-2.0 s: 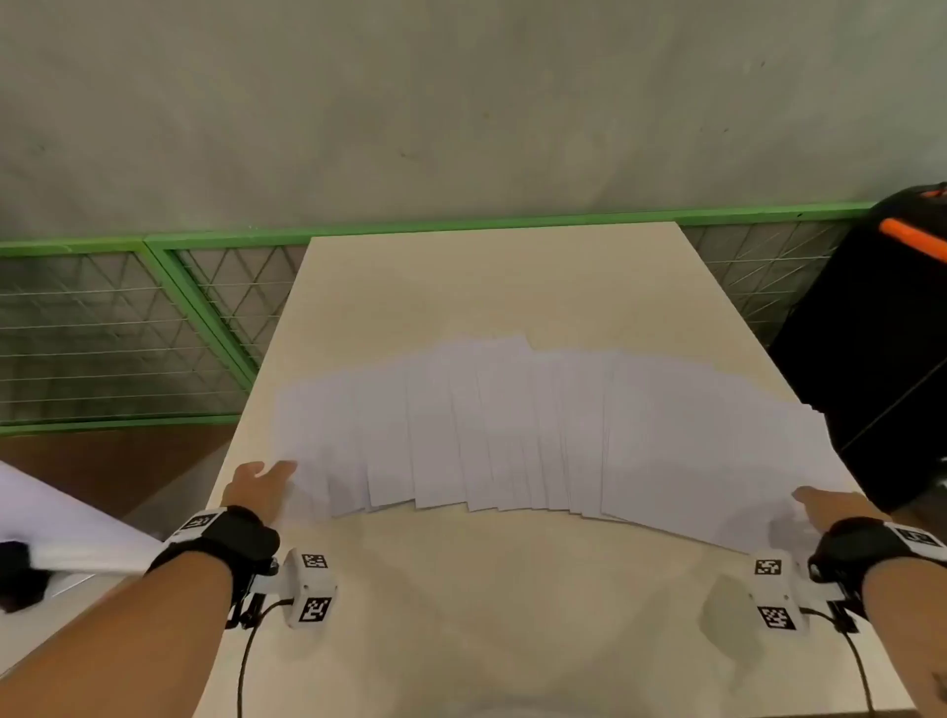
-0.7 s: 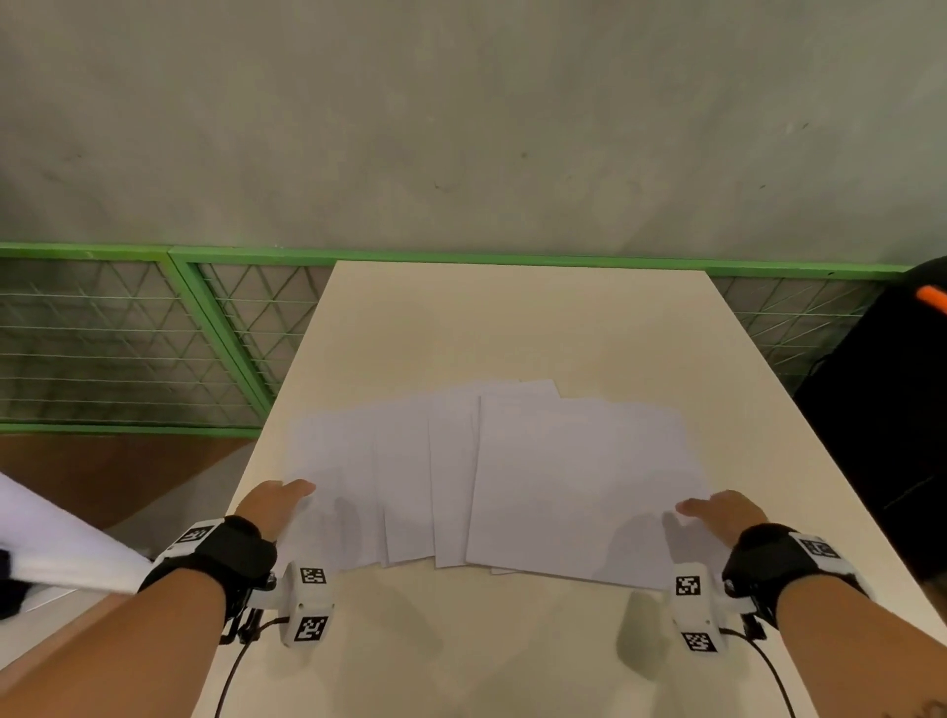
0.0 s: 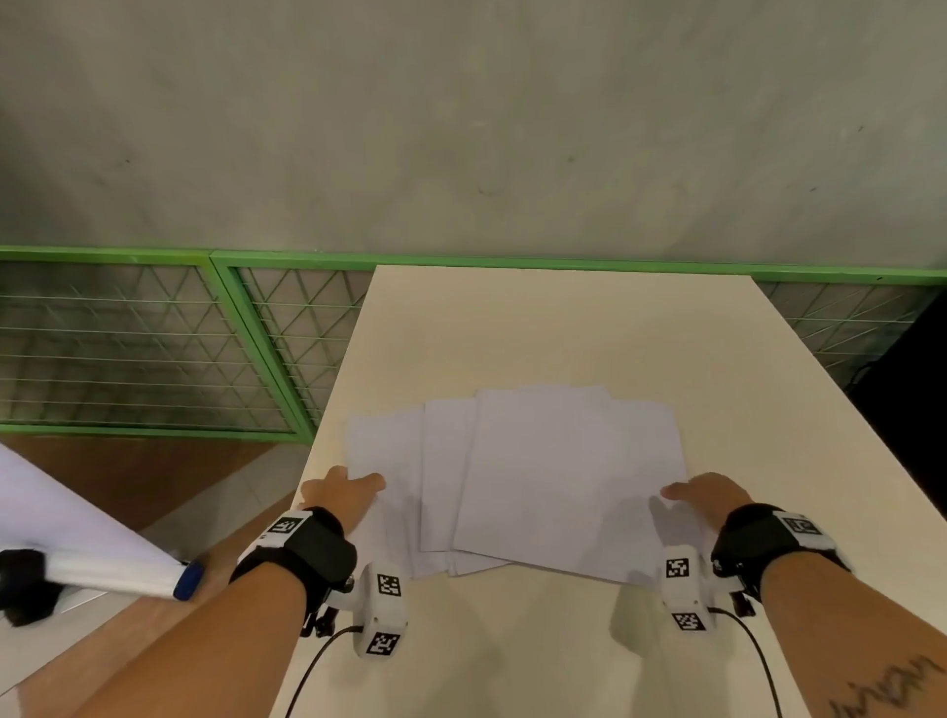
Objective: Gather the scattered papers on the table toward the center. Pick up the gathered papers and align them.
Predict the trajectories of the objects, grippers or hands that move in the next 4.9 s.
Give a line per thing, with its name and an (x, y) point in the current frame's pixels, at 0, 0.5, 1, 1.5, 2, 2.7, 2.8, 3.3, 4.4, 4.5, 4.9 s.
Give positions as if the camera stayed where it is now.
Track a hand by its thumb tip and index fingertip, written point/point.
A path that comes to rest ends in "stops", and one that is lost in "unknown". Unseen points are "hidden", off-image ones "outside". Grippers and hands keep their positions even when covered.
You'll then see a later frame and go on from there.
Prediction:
stack of white papers: (515, 481) (491, 480) (487, 507) (492, 524) (499, 534) (515, 421) (521, 416) (511, 475) (520, 477) (520, 490) (515, 418)
left hand: (385, 476)/(349, 473) (388, 488)/(364, 480) (371, 556)/(376, 538) (380, 556)/(387, 550) (413, 531)/(397, 522) (387, 490)/(378, 465) (387, 479)/(376, 451) (396, 499)/(378, 445) (416, 484)/(402, 440) (411, 493)/(399, 439) (370, 405)/(375, 371)
right hand: (663, 494)/(684, 501) (621, 492)/(638, 499) (605, 506)/(611, 515) (598, 525)/(600, 526) (592, 543)/(592, 546) (633, 507)/(637, 475) (638, 498)/(650, 460) (630, 506)/(644, 475) (622, 480)/(633, 436) (629, 487)/(636, 432) (678, 487)/(667, 480)

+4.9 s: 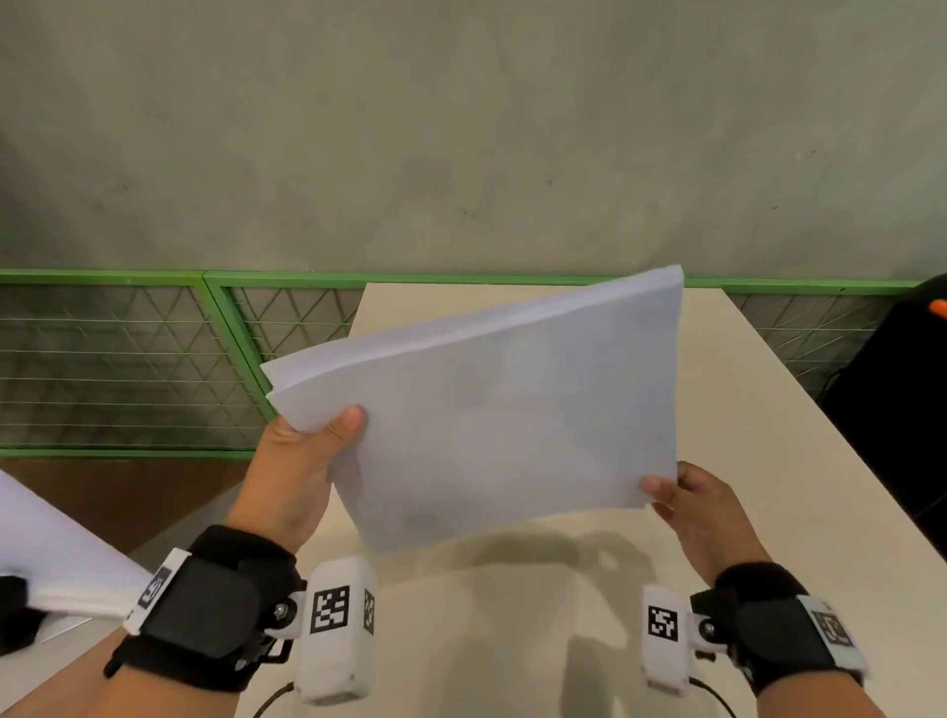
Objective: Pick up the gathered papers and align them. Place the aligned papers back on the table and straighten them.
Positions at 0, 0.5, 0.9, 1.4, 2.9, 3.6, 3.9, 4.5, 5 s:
stack of white papers: (496, 419) (546, 381) (528, 401) (512, 436) (513, 450) (510, 448) (511, 445) (513, 419) (544, 469)
left hand: (362, 408)/(366, 377) (335, 426)/(406, 396) (443, 425)/(437, 405) (460, 440)/(428, 400) (436, 392)/(432, 380) (396, 350)/(413, 357) (432, 395)/(420, 376) (431, 511)/(427, 484) (477, 520)/(467, 495)
right hand: (646, 480)/(639, 476) (612, 435)/(609, 400) (589, 428)/(597, 415) (565, 447)/(580, 406) (598, 417)/(611, 370) (601, 405)/(594, 361) (592, 438)/(616, 383) (590, 522)/(580, 502) (625, 535)/(621, 518)

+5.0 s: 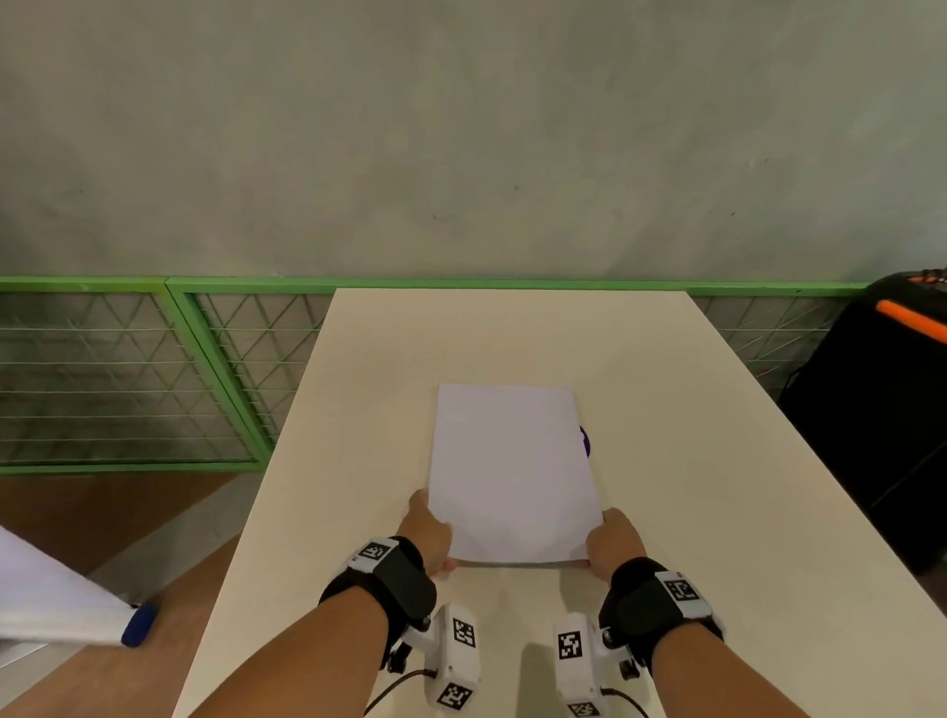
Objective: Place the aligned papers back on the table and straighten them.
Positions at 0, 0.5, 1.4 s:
left hand: (443, 523)/(434, 499) (467, 523)/(458, 486) (475, 559)/(453, 505)
right hand: (590, 534)/(588, 518) (610, 480)/(615, 498) (597, 557)/(612, 490)

